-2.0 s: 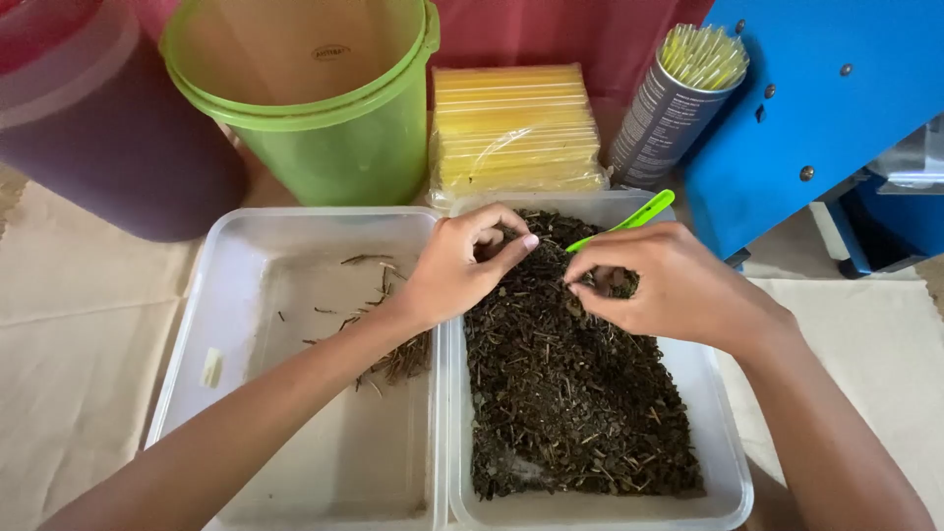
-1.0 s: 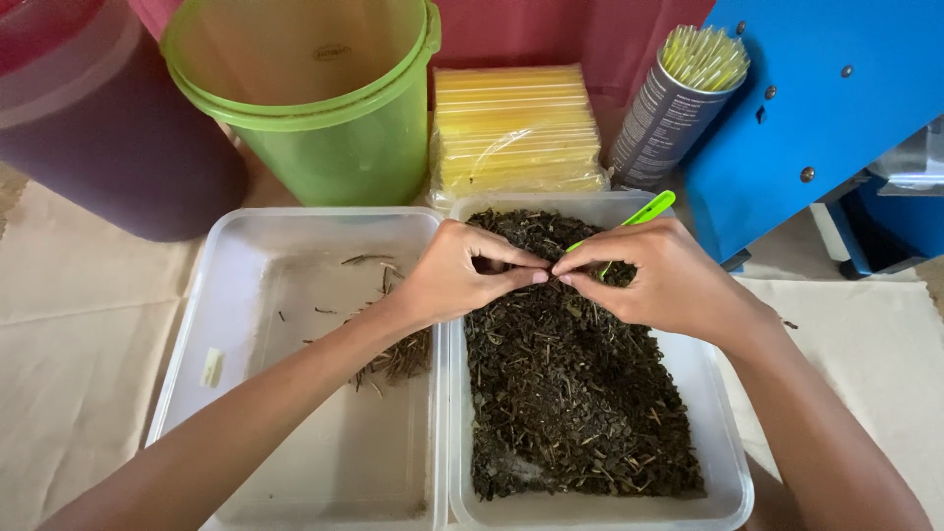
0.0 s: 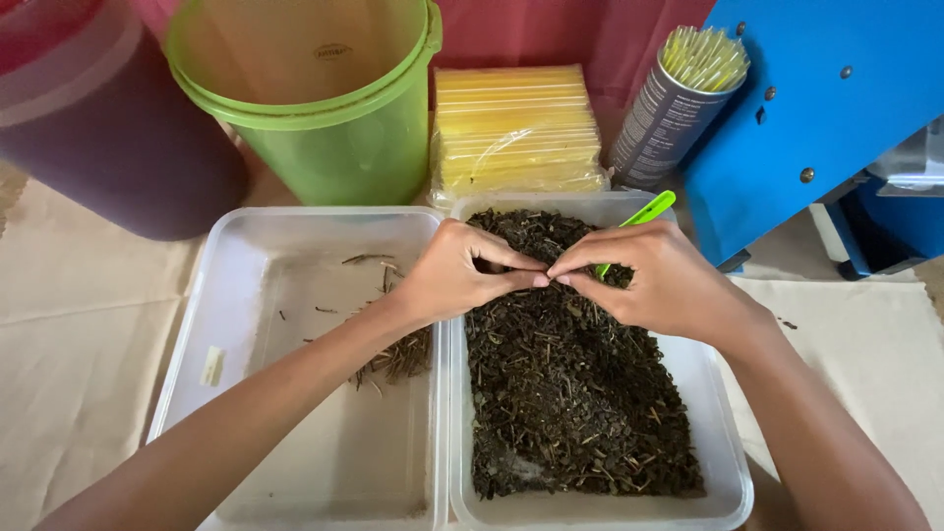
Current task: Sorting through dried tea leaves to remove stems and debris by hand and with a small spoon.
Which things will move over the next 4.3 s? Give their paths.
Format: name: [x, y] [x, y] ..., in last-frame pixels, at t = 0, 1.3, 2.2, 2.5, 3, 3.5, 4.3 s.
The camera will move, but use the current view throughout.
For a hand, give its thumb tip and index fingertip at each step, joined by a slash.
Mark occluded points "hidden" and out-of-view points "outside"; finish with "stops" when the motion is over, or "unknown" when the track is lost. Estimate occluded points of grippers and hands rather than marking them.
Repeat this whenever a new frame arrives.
left hand: [545, 274]/[552, 269] [539, 263]/[545, 255] [536, 256]/[546, 245] [537, 257]/[545, 248] [538, 258]/[544, 249] [539, 256]/[546, 251] [533, 248]/[540, 230]
right hand: [578, 279]/[554, 284] [561, 262]/[550, 261] [562, 255]/[542, 251] [567, 253]/[549, 246] [560, 261]/[542, 255] [559, 257]/[544, 256] [551, 255]/[539, 257]

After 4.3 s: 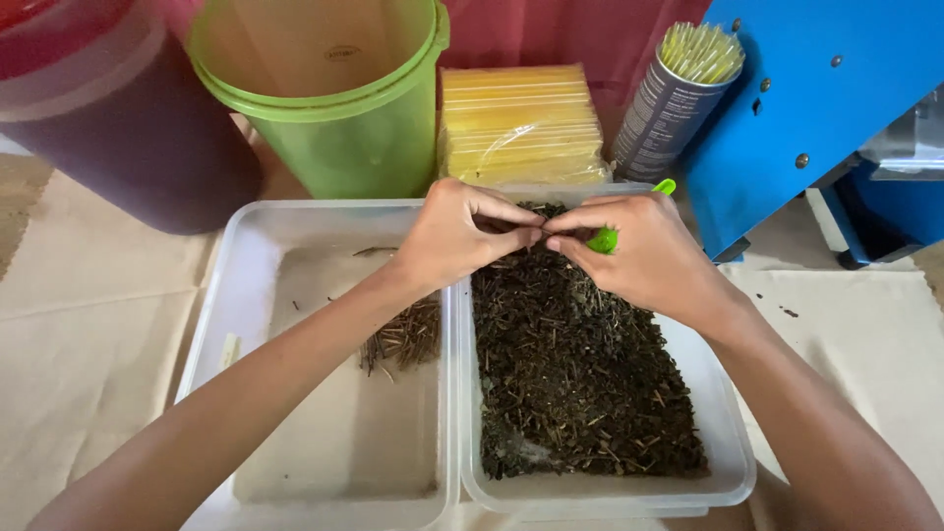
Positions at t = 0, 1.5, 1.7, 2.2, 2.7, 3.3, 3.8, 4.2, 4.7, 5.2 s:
small green plastic spoon: [612, 233] [612, 233] [613, 231] [618, 199] [620, 224] [568, 251] [534, 285] [524, 290] [599, 313] [556, 439]
pile of dried tea leaves: [578, 354] [578, 354] [578, 354] [578, 354] [578, 354] [581, 350] [578, 350] [580, 354] [575, 355] [564, 339]
left hand: [539, 233]/[545, 216] [487, 298]/[490, 282] [506, 277]/[518, 267] [505, 270]/[495, 262] [520, 261]/[527, 259] [515, 212]/[516, 208] [480, 212]/[485, 223] [462, 210]/[478, 231] [488, 222]/[492, 236] [499, 224]/[498, 238]
right hand: [556, 238]/[545, 241] [550, 227]/[576, 226] [601, 222]/[666, 271] [615, 194]/[612, 196] [613, 202]/[612, 187] [557, 230]/[567, 224] [532, 290]/[532, 281] [531, 320]/[539, 307] [605, 331]/[607, 328] [569, 452]/[541, 461]

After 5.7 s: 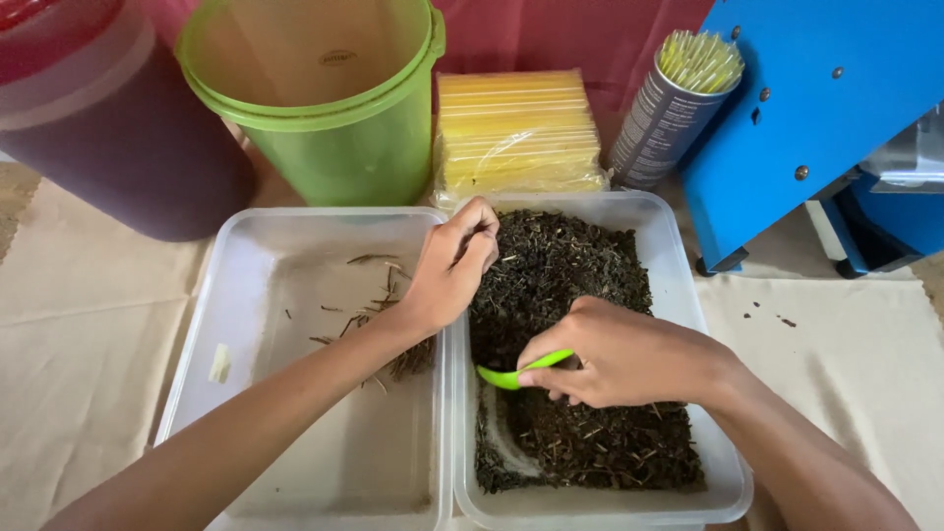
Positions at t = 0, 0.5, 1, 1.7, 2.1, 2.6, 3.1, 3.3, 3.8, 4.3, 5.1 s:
small green plastic spoon: [522, 372] [551, 309] [661, 322] [609, 326] [603, 310] [614, 280] [626, 250] stops
left hand: [486, 236]/[487, 250] [479, 233]/[479, 251] [483, 234]/[480, 250] [529, 252]/[534, 244] [527, 246]/[533, 235] [514, 228]/[517, 226] [500, 220]/[492, 244] [493, 213]/[487, 246] [498, 214]/[502, 218] [486, 208]/[494, 211] [501, 219]/[500, 227]
right hand: [536, 387]/[520, 388] [566, 318]/[545, 314] [691, 332]/[672, 336] [603, 335]/[597, 341] [602, 308]/[602, 307] [637, 280]/[626, 274] [601, 269]/[609, 253] [574, 261]/[555, 248] [546, 230]/[537, 228] [485, 305]/[507, 254] [584, 236]/[562, 213]

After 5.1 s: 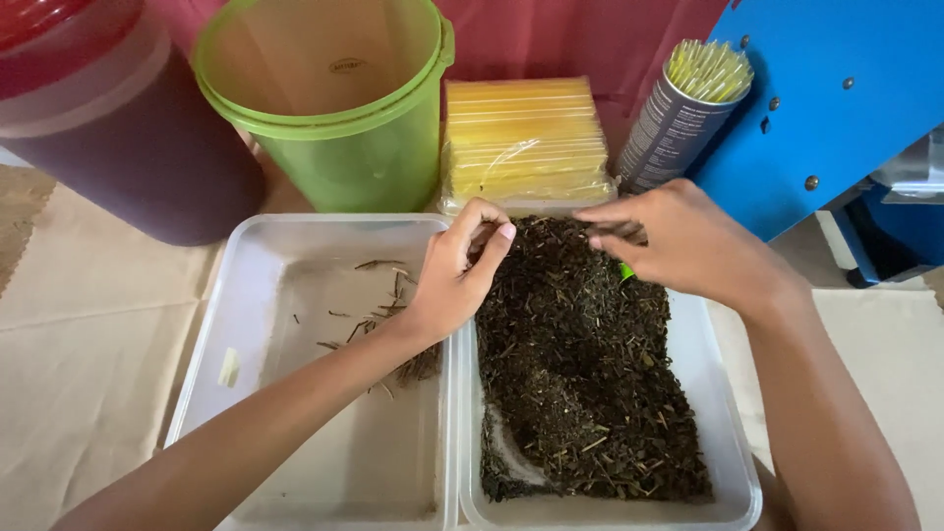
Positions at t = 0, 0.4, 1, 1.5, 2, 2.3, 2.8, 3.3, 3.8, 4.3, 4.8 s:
left hand: [511, 229]/[510, 236] [520, 239]/[522, 237] [522, 244]/[524, 244] [522, 247]/[524, 250] [527, 251]/[530, 252] [528, 249]/[531, 251] [523, 252]/[528, 255] [527, 251]/[530, 249] [530, 244]/[534, 257] [525, 237]/[524, 248] [532, 251]/[530, 248]
right hand: [594, 247]/[572, 223] [574, 284]/[550, 257] [587, 259]/[586, 242] [603, 244]/[578, 229] [590, 261]/[570, 244] [582, 238]/[568, 221] [573, 251]/[564, 247] [593, 240]/[590, 237] [593, 256]/[565, 250] [565, 261]/[555, 257] [604, 244]/[601, 236]

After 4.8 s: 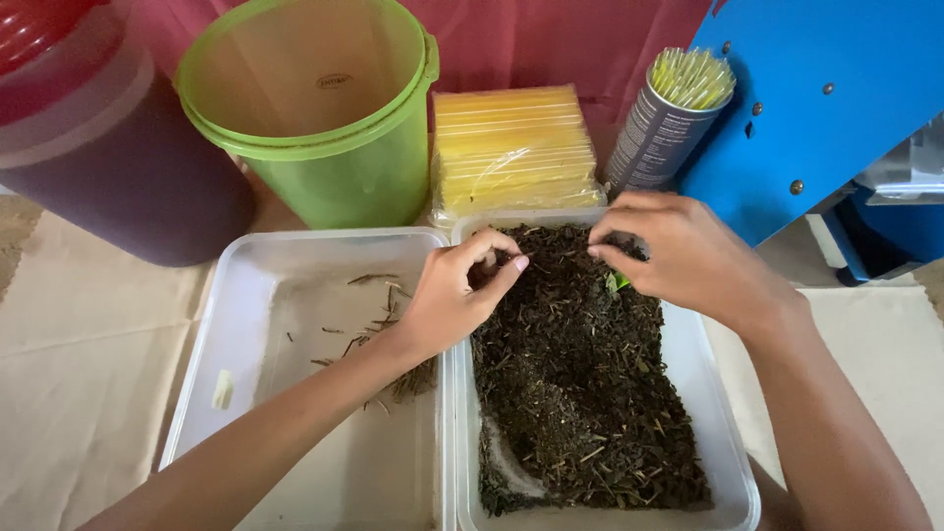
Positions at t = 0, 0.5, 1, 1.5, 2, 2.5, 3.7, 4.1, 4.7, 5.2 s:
thin brown tea stem: hidden [544, 270] [539, 272] [543, 263] [541, 263] [537, 260] [537, 253] [538, 255] [536, 257] [525, 238]
left hand: [522, 264]/[520, 259] [535, 279]/[538, 272] [532, 277]/[536, 272] [527, 274]/[534, 270] [525, 275]/[533, 273] [526, 270]/[532, 268] [522, 267]/[530, 262] [523, 268]/[530, 263] [523, 271]/[533, 266] [510, 255]/[520, 258]
right hand: [594, 253]/[591, 246] [562, 277]/[553, 265] [560, 268]/[544, 269] [574, 265]/[564, 249] [591, 247]/[579, 246] [586, 255]/[566, 240] [565, 259]/[555, 242] [563, 264]/[551, 251] [552, 273]/[536, 226] [572, 252]/[574, 246]

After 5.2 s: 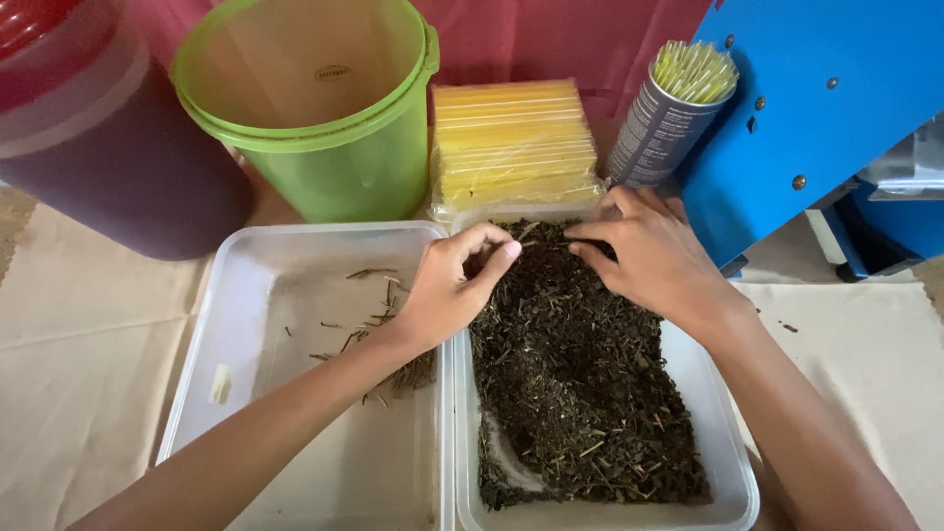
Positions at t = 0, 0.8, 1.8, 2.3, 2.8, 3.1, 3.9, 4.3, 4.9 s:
small green plastic spoon: hidden [595, 261] [634, 220] [638, 244] [602, 274] [602, 251] [620, 212] [632, 280] [598, 305]
left hand: [511, 249]/[521, 252] [506, 243]/[510, 261] [499, 238]/[494, 257] [501, 240]/[496, 258] [500, 244]/[506, 261] [498, 243]/[503, 262] [504, 243]/[505, 254] stops
right hand: [574, 247]/[576, 240] [578, 270]/[589, 270] [641, 209]/[649, 205] [622, 234]/[662, 256] [591, 286]/[592, 288] [592, 239]/[586, 248] [628, 198]/[631, 195] [615, 269]/[645, 278] [579, 282]/[585, 231]

